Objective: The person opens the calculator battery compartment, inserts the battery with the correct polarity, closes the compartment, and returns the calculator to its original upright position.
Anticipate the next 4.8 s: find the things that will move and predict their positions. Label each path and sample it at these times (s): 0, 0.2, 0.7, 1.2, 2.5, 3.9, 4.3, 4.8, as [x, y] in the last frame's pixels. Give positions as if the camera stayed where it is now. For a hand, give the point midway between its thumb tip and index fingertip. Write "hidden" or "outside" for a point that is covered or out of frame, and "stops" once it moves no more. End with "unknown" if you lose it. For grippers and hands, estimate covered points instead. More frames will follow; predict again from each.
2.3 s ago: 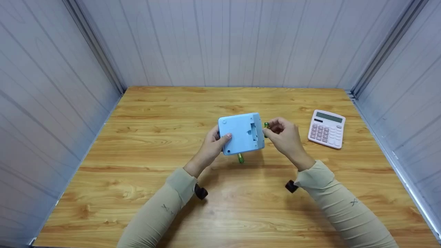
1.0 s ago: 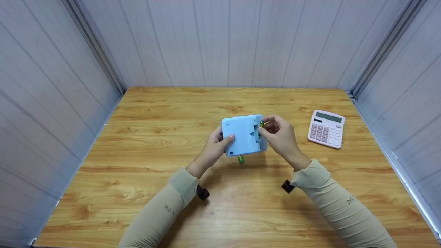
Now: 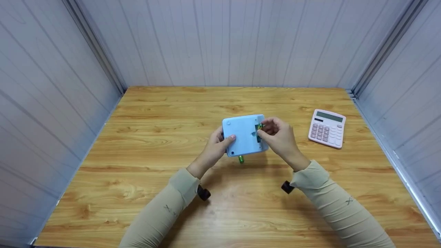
right hand: [257, 126] [257, 127] [256, 127] [259, 125] [260, 126] [264, 126] [273, 128] [281, 136]

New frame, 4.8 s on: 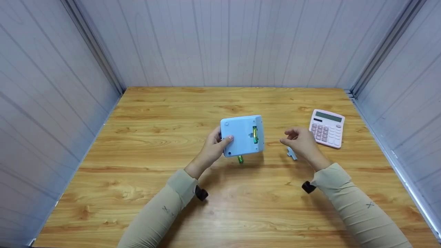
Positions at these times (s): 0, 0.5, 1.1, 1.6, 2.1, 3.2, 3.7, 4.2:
right hand: [280, 136] [286, 138] [288, 143] [288, 147] [288, 150] stops

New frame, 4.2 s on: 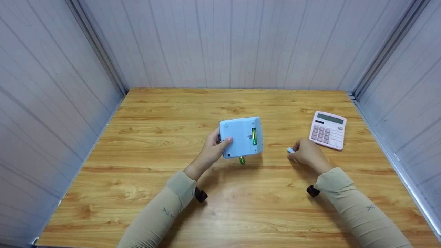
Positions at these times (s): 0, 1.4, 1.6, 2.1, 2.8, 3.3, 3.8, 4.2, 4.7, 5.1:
small light blue battery cover: [292, 152] [289, 140] [289, 139] [288, 138] [284, 135] [282, 133] [280, 132] [277, 133] [273, 133] [271, 133]
right hand: [288, 154] [284, 140] [285, 140] [283, 138] [280, 135] [278, 133] [275, 132] [273, 132] [270, 133] [267, 133]

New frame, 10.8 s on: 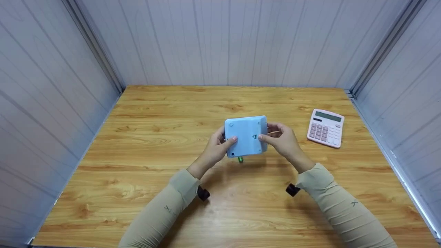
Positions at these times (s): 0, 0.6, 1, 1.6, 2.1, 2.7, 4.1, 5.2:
light blue calculator: [246, 136] [244, 130] [248, 130] [248, 132] [249, 133] [249, 132] [236, 134] [220, 139]
left hand: [235, 130] [236, 132] [238, 135] [242, 140] [242, 141] [240, 137] [218, 129] [202, 134]
right hand: [260, 129] [261, 127] [258, 127] [258, 128] [260, 129] [261, 129] [249, 128] [233, 134]

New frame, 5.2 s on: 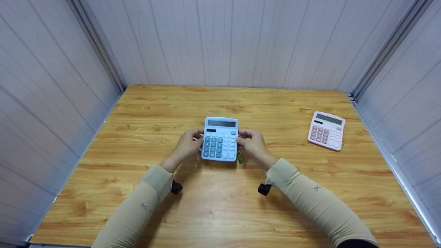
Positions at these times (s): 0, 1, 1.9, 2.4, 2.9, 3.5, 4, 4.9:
light blue calculator: [220, 139] [206, 146] [200, 152] stops
left hand: [202, 135] [188, 140] [182, 149] [183, 145] [187, 133] [197, 127] [205, 127] [222, 126]
right hand: [234, 135] [220, 144] [214, 150] [216, 147] [226, 138] [238, 131] [246, 130] [259, 129]

